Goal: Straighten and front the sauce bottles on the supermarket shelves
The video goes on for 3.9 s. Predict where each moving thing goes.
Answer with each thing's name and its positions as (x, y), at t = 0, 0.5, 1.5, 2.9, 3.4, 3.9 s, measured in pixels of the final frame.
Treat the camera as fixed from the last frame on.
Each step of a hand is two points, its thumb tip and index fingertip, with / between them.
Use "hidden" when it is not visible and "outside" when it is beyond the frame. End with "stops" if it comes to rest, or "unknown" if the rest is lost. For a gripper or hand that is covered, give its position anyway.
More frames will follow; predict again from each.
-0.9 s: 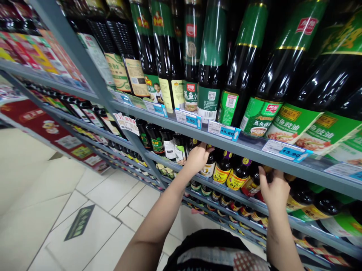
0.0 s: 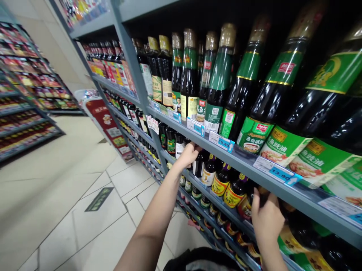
purple-capped sauce bottle with white label: (198, 163) (200, 166) (189, 158) stops
left hand: (201, 147)/(203, 144) (202, 149)/(200, 146) (201, 151)/(197, 148) (159, 132)/(160, 127) (177, 130)/(180, 129) (182, 130)/(182, 129)
right hand: (256, 191)/(266, 195) (257, 193)/(265, 195) (253, 187)/(271, 194) (253, 189)/(272, 191) (252, 189)/(270, 188) unknown

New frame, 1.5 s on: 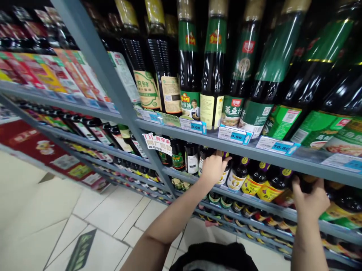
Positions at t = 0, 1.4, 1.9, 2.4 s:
left hand: (229, 158)/(220, 155) (168, 149)/(166, 142) (189, 141)/(191, 137) (194, 138)/(193, 137)

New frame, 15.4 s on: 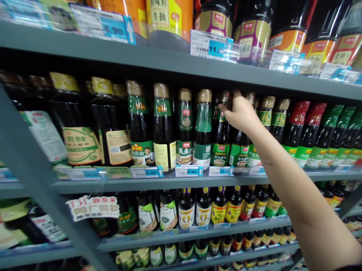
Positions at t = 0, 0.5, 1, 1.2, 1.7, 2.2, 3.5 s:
gold-capped bottle with bright green label: (222, 134) (217, 144) stops
gold-capped bottle with dark green label and wide neck sleeve: (203, 132) (202, 136) (203, 132) (203, 131) (198, 139) (198, 139) hidden
right hand: (222, 107)/(227, 95) (196, 106)/(204, 95) (199, 104)/(208, 90) (201, 108)/(205, 92) (188, 103)/(185, 94) (175, 95)/(180, 86) (153, 103)/(160, 75)

